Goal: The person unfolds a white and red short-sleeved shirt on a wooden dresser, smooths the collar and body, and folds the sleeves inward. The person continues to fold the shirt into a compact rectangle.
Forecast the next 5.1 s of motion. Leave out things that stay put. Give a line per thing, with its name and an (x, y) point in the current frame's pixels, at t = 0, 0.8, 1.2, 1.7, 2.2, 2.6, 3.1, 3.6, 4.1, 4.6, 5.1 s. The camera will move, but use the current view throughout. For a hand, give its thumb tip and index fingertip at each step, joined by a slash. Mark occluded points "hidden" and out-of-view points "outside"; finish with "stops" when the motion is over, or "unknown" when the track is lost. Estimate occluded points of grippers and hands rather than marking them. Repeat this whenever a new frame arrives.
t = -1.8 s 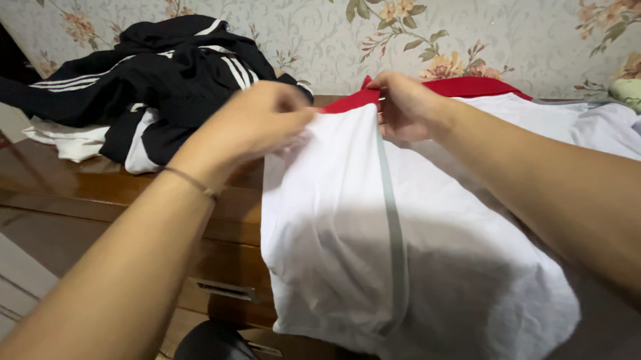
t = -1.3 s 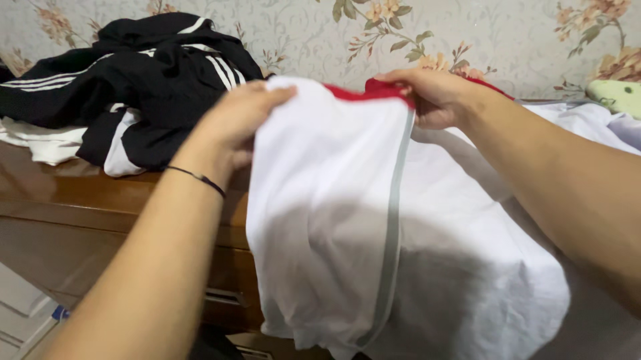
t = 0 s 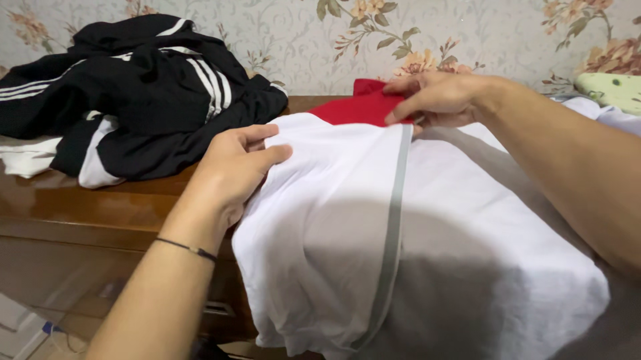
white shirt with red collar and grey stripes: (441, 220) (439, 212) (422, 210) (416, 207) (430, 212) (439, 200) (442, 233) (450, 224) (447, 227) (447, 217) (434, 214)
left hand: (293, 152)/(285, 134) (293, 135)/(298, 133) (292, 124)/(297, 113) (275, 103)/(286, 99) (289, 117)/(296, 126) (292, 120)/(303, 128) (275, 151)/(289, 130) (278, 145)/(284, 133) (264, 214)/(253, 189) (249, 184)/(220, 164) (362, 166)/(334, 139)
right hand: (391, 119)/(383, 93) (384, 83)/(407, 67) (382, 72)/(376, 79) (371, 76)/(376, 83) (342, 115)/(356, 97) (286, 254)/(291, 212) (401, 157)/(401, 178) (411, 232)/(425, 225) (394, 209)/(387, 196) (397, 135)/(416, 128) (356, 132)/(364, 114)

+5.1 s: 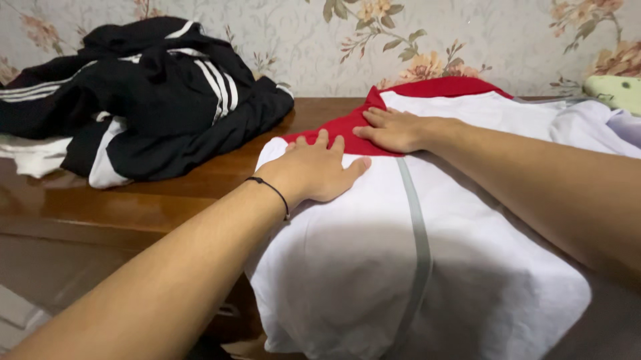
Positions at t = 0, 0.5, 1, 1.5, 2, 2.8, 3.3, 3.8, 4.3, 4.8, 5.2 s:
white shirt with red collar and grey stripes: (436, 212) (447, 209) (451, 207) (438, 204) (443, 211) (433, 210) (438, 211) (434, 210) (434, 210) (430, 207) (435, 210)
left hand: (364, 164)/(336, 138) (325, 123)/(307, 126) (347, 107)/(332, 101) (371, 108)/(355, 107) (360, 80)/(352, 82) (340, 100)/(330, 105) (346, 101)/(329, 107) (289, 126)/(275, 137) (270, 132)/(270, 134) (270, 132)/(245, 127) (259, 169)/(237, 181)
right hand: (358, 132)/(365, 114) (364, 127)/(372, 112) (398, 100)/(399, 96) (429, 107)/(436, 89) (461, 116)/(463, 106) (464, 117)/(467, 111) (459, 120)/(467, 107) (454, 121)/(461, 107) (454, 120)/(460, 107) (455, 120)/(464, 105) (441, 122)/(446, 106)

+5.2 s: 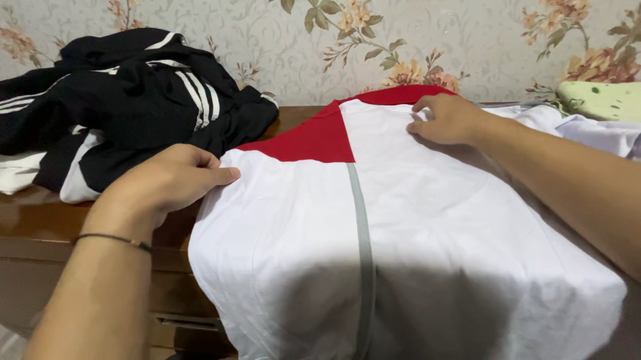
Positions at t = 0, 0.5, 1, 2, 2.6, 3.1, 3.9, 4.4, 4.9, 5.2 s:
left hand: (233, 177)/(212, 189) (220, 178)/(220, 201) (214, 186)/(205, 223) (216, 189)/(216, 213) (206, 219)/(197, 234) (195, 256)/(172, 253) (220, 182)/(193, 193) (377, 124)/(354, 116) stops
right hand: (413, 128)/(419, 113) (410, 128)/(418, 117) (323, 164)/(356, 174) (339, 199)/(344, 180) (364, 202)/(367, 177) (334, 165)/(345, 148) (362, 159)/(368, 121) (435, 132)/(450, 116) (417, 124)/(442, 113) (423, 124)/(440, 108)

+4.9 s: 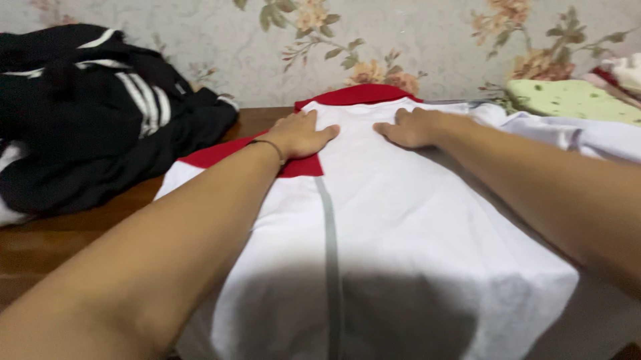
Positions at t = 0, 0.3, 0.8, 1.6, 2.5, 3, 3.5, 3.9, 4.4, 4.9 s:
left hand: (338, 127)/(314, 112) (336, 128)/(312, 113) (322, 126)/(302, 109) (325, 124)/(306, 107) (319, 122)/(303, 106) (319, 124)/(303, 108) (319, 126)/(303, 110) (318, 125)/(303, 110) (319, 124)/(303, 110) (326, 131)/(309, 124)
right hand: (378, 124)/(401, 112) (383, 123)/(399, 107) (377, 129)/(391, 119) (382, 126)/(391, 106) (378, 129)/(385, 115) (377, 129)/(384, 115) (378, 129)/(384, 115) (379, 130)/(385, 116) (378, 129)/(384, 114) (397, 126)/(403, 103)

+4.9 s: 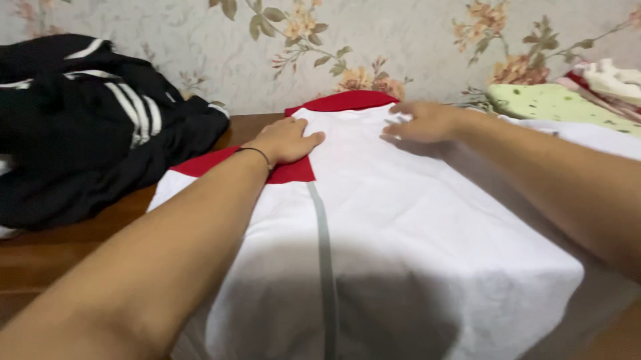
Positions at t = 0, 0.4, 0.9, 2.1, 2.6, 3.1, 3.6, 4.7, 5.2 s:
white shirt with red collar and grey stripes: (369, 218) (382, 214) (380, 214) (369, 218) (363, 223) (365, 220) (361, 222) (372, 221) (364, 214)
left hand: (323, 134)/(306, 127) (326, 130)/(314, 115) (483, 151)/(462, 127) (478, 125)/(432, 85) (438, 117)/(425, 109) (434, 114)/(432, 116) (427, 134)/(428, 137) (463, 164)/(447, 166) (476, 214)/(478, 200)
right hand: (393, 129)/(399, 107) (554, 129)/(567, 108) outside (523, 143)/(545, 160) (535, 149)/(546, 147) (522, 158)/(531, 160) (522, 157)/(529, 163) (542, 166)/(551, 171) (584, 218)/(586, 205)

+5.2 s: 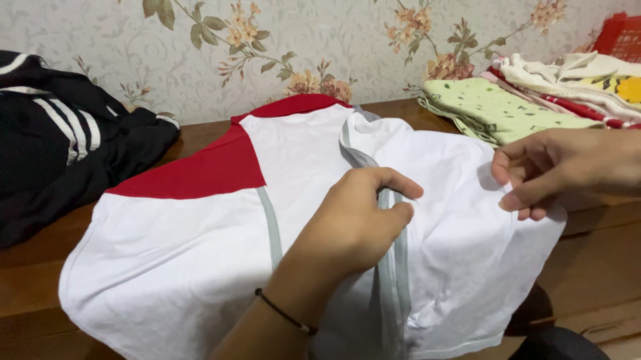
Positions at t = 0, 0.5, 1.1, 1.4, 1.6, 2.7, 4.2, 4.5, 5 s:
white shirt with red collar and grey stripes: (316, 218) (318, 223) (319, 223) (313, 220) (329, 230) (341, 219) stops
left hand: (405, 208)/(409, 195) (422, 235)/(426, 211) (427, 245)/(421, 224) (421, 241)/(401, 207) (357, 182)/(339, 162) (300, 138)/(267, 118) (331, 124)/(328, 114) (333, 123)/(328, 117) (317, 103)/(319, 116)
right hand: (502, 201)/(504, 190) (514, 196)/(516, 185) (550, 204)/(547, 181) (524, 172)/(527, 160) (413, 133)/(420, 120) (339, 124)/(351, 126) (330, 113)/(326, 103) (328, 112)/(326, 105) (323, 70)/(312, 73)

